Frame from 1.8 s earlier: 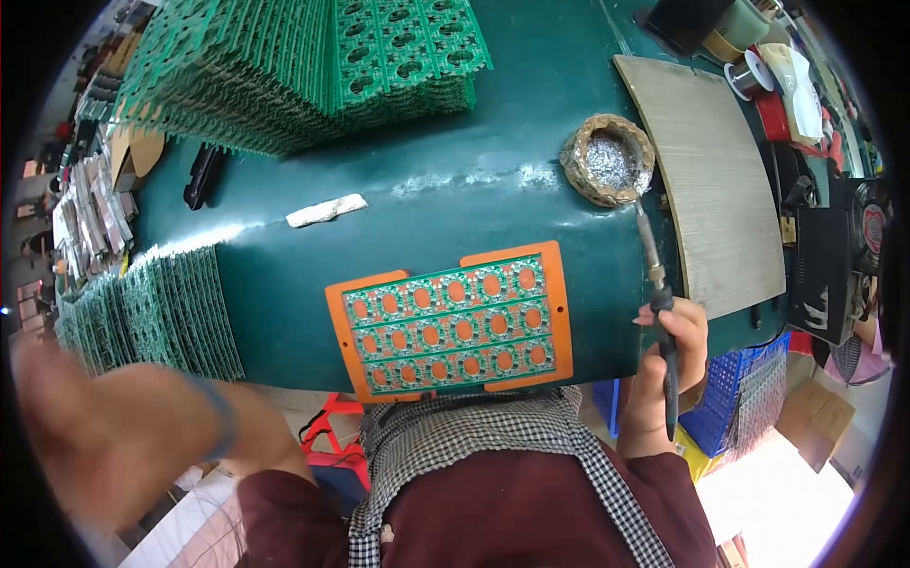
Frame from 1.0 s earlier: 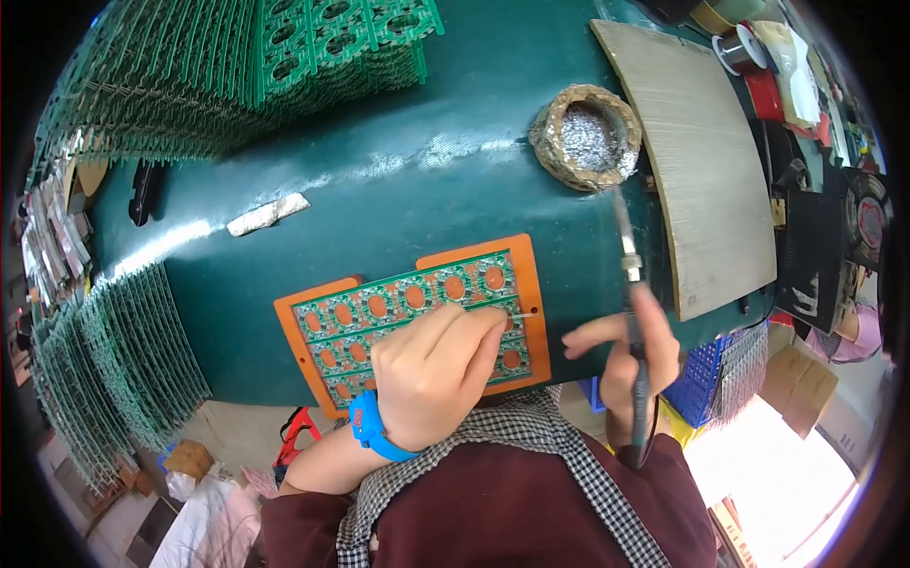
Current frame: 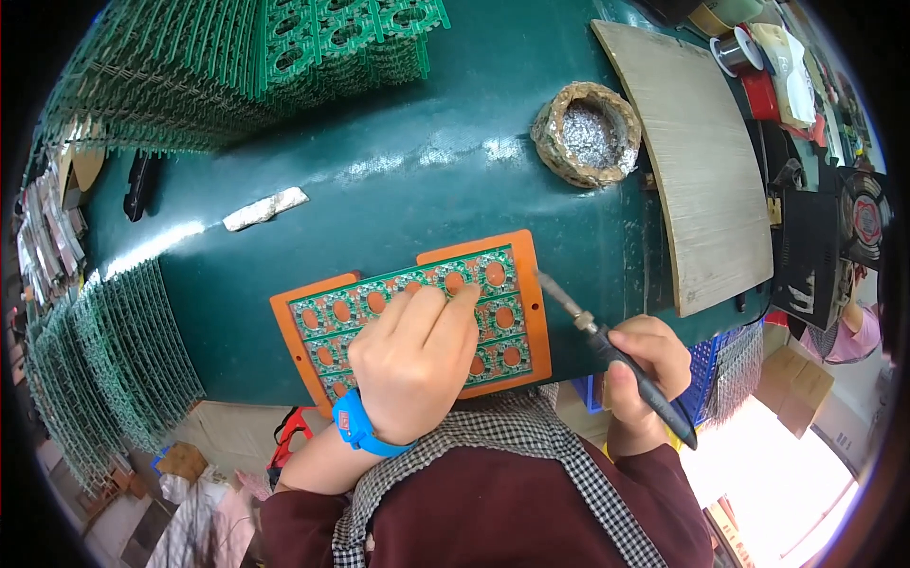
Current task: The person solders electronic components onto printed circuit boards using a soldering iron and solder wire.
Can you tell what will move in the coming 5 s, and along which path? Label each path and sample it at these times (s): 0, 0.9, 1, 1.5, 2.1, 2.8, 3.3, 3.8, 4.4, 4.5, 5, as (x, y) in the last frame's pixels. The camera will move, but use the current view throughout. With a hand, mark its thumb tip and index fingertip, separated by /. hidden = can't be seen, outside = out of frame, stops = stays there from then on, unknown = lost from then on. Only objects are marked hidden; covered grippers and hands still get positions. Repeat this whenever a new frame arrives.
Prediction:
soldering iron: (609, 348) (587, 344) (593, 354) (597, 380) (597, 393) (583, 413) (576, 420) (576, 421) (582, 412) (582, 411) (586, 389)
thin solder wire: (486, 281) (500, 273) (504, 279) (502, 316) (507, 321) (515, 351) (495, 360) (499, 364) (495, 363) (495, 361) (486, 329)
left hand: (454, 307)/(468, 289) (464, 304)/(481, 278) (464, 307)/(480, 282) (473, 338)/(485, 323) (473, 341)/(487, 326) (482, 365)/(494, 356) (473, 370)/(480, 365) (476, 376)/(482, 370) (471, 370)/(476, 370) (472, 368)/(477, 367) (459, 344)/(464, 339)
right hand: (603, 364)/(616, 336) (572, 348)/(585, 334) (581, 356)/(596, 340) (588, 380)/(596, 367) (595, 386)/(598, 378) (588, 411)/(588, 405) (574, 413)/(574, 407) (576, 414)/(574, 408) (584, 407)/(581, 401) (583, 407)/(580, 401) (585, 382)/(584, 375)

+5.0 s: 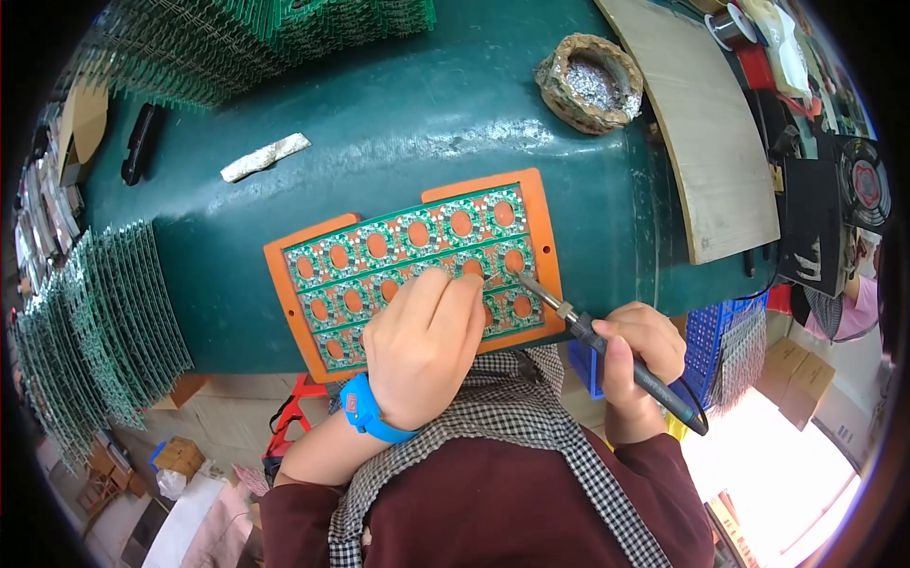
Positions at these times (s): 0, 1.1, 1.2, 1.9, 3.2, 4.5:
soldering iron: (604, 344) (593, 303) (593, 303) (568, 297) (576, 342) (575, 383)
thin solder wire: (495, 277) (489, 229) (488, 229) (471, 222) (482, 269) (491, 311)
left hand: (465, 296)/(472, 287) (461, 247)/(469, 233) (462, 248)/(470, 233) (443, 243)/(451, 227) (454, 291)/(462, 275) (464, 327)/(472, 312)
right hand: (602, 336)/(602, 327) (587, 290)/(589, 282) (588, 291)/(589, 283) (568, 287)/(567, 277) (576, 329)/(574, 322) (579, 369)/(575, 364)

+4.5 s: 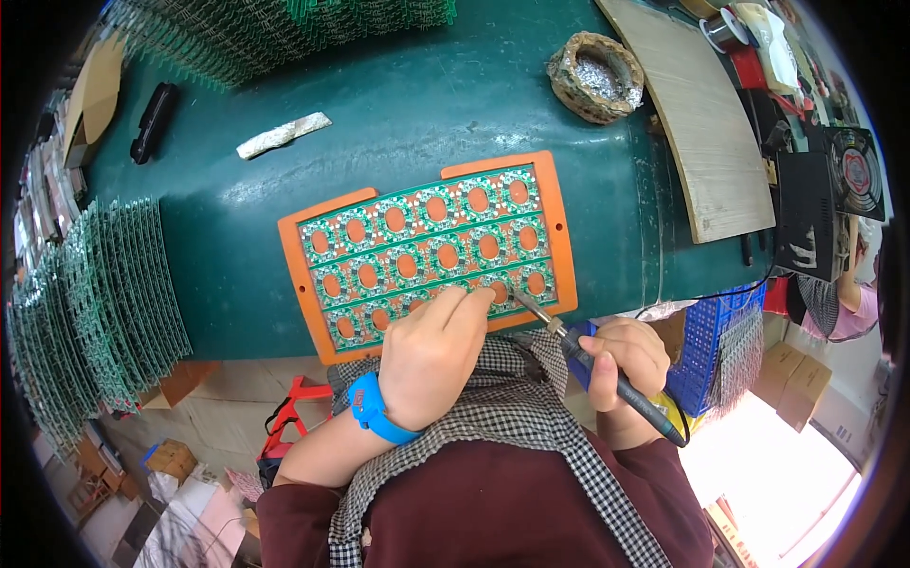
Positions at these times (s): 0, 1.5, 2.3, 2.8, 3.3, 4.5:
soldering iron: (587, 362) (573, 331) (577, 303) (562, 287) (544, 284) (552, 371)
thin solder wire: (503, 291) (475, 260) (467, 235) (468, 218) (450, 210) (468, 296)
left hand: (476, 308)/(485, 292) (451, 277)/(456, 264) (445, 261)/(445, 244) (442, 238)/(445, 222) (425, 235)/(435, 212) (442, 317)/(449, 302)
right hand: (591, 348)/(587, 343) (571, 321)/(572, 310) (581, 296)/(579, 281) (561, 279)/(560, 266) (539, 276)/(536, 259) (557, 364)/(553, 356)

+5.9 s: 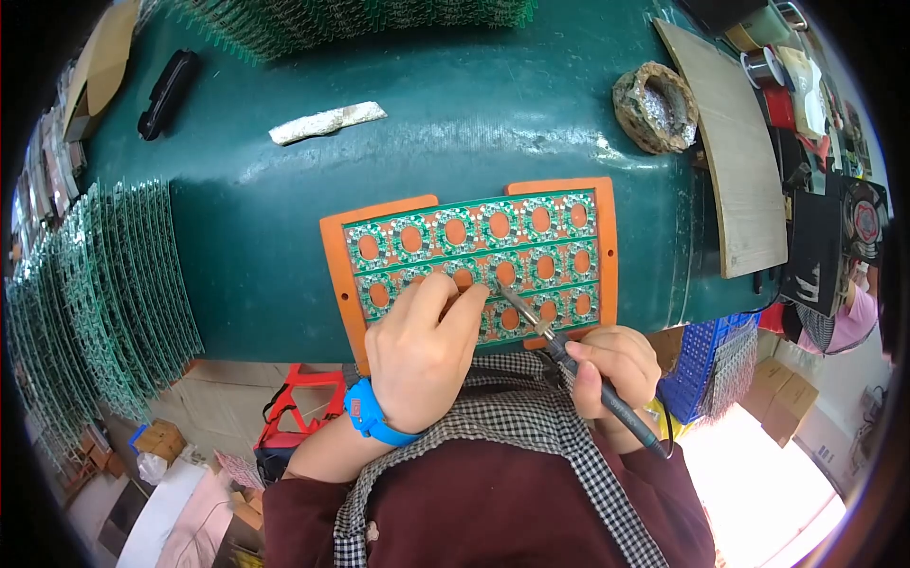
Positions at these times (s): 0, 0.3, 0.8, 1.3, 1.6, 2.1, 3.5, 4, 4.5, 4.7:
soldering iron: (576, 364) (579, 324) (582, 321) (565, 333) (563, 363) (561, 396) (540, 372) (537, 330) (541, 334) (516, 323)
thin solder wire: (495, 287) (479, 240) (470, 230) (468, 241) (474, 275) (475, 314) (457, 292) (444, 247) (425, 236) (425, 233)
left hand: (468, 302)/(473, 291) (456, 265)/(458, 246) (448, 260)/(450, 233) (440, 269)/(454, 250) (450, 298)/(455, 279) (453, 331)/(456, 322) (429, 305)/(434, 298) (420, 266)/(423, 253) (403, 260)/(404, 245) (410, 260)/(408, 239)
right hand: (576, 354)/(575, 344) (580, 317)/(581, 304) (577, 310)/(579, 297) (564, 326)/(565, 313) (559, 351)/(558, 340) (563, 390)/(561, 380) (538, 363)/(536, 353) (531, 321)/(534, 311) (539, 324)/(541, 311) (513, 317)/(512, 304)

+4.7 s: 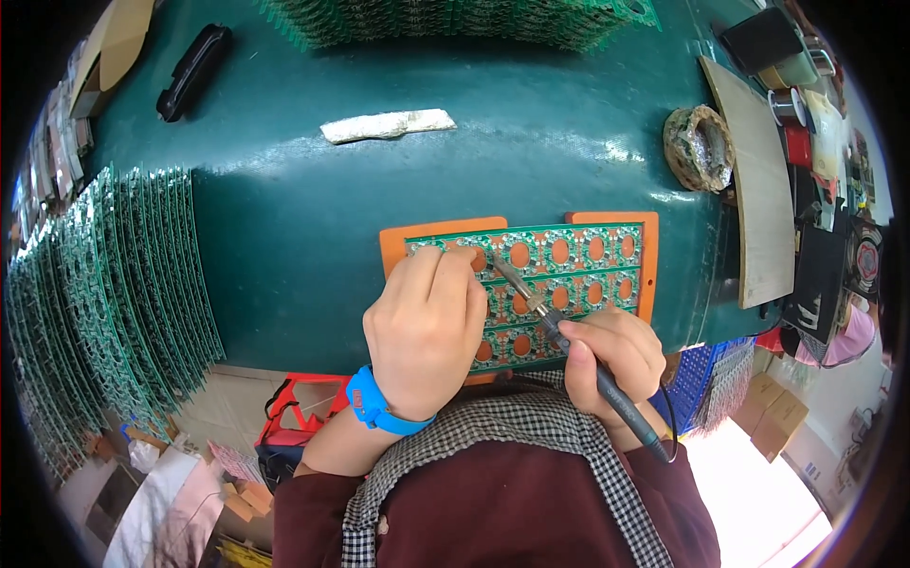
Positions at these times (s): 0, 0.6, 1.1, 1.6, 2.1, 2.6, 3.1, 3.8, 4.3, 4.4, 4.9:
soldering iron: (572, 345) (572, 384) (571, 418) (565, 420) (567, 435) (552, 430) (561, 419) (546, 394) (553, 357) (551, 359) (536, 350)
thin solder wire: (483, 250) (489, 300) (486, 340) (491, 340) (468, 352) (469, 355) (457, 339) (469, 314) (458, 265) (467, 269) (449, 256)
left hand: (465, 275)/(468, 255) (464, 324)/(472, 304) (460, 351)/(467, 345) (466, 350)/(473, 342) (449, 366)/(449, 357) (447, 367)/(448, 359) (439, 357)/(439, 345) (448, 331)/(448, 318) (439, 287)/(437, 273) (443, 290)/(446, 274) (426, 280)/(429, 267)
right hand: (568, 340)/(570, 327) (570, 375)/(569, 365) (573, 410)/(570, 403) (561, 409)/(560, 404) (570, 432)/(570, 424) (553, 421)/(550, 416) (561, 413)/(561, 404) (546, 387)/(546, 379) (551, 346)/(553, 334) (548, 347)/(548, 337) (530, 340)/(529, 328)

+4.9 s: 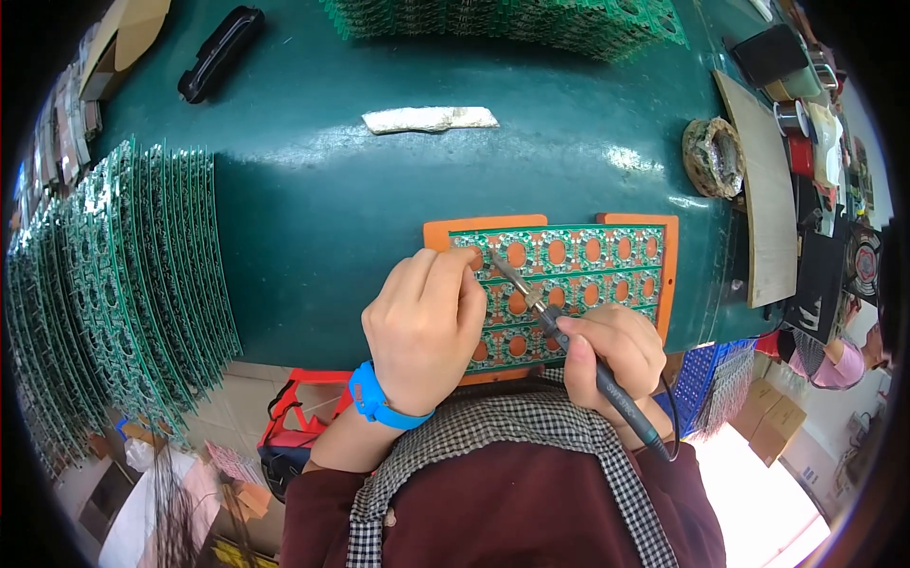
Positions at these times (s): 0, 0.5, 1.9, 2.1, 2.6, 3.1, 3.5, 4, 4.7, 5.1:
soldering iron: (572, 342) (575, 383) (546, 425) (544, 425) (546, 393) (555, 384) (547, 357) (655, 337) (567, 354) (552, 346)
thin solder wire: (485, 251) (481, 297) (466, 353) (466, 354) (455, 310) (454, 303) (454, 269) hidden hidden hidden
left hand: (460, 275)/(466, 262) (459, 317)/(463, 303) (445, 364)/(449, 360) (446, 363)/(450, 359) (440, 325)/(439, 319) (440, 317)/(438, 311) (435, 281)/(437, 274) (442, 293)/(440, 287) (438, 309)/(437, 313) (439, 312)/(441, 314)
right hand: (565, 333)/(566, 321) (576, 375)/(575, 366) (545, 412)/(540, 410) (542, 413)/(536, 409) (544, 387)/(545, 376) (551, 377)/(551, 367) (540, 346)/(544, 335) (652, 331)/(659, 312) (566, 361)/(570, 339) (554, 351)/(554, 331)

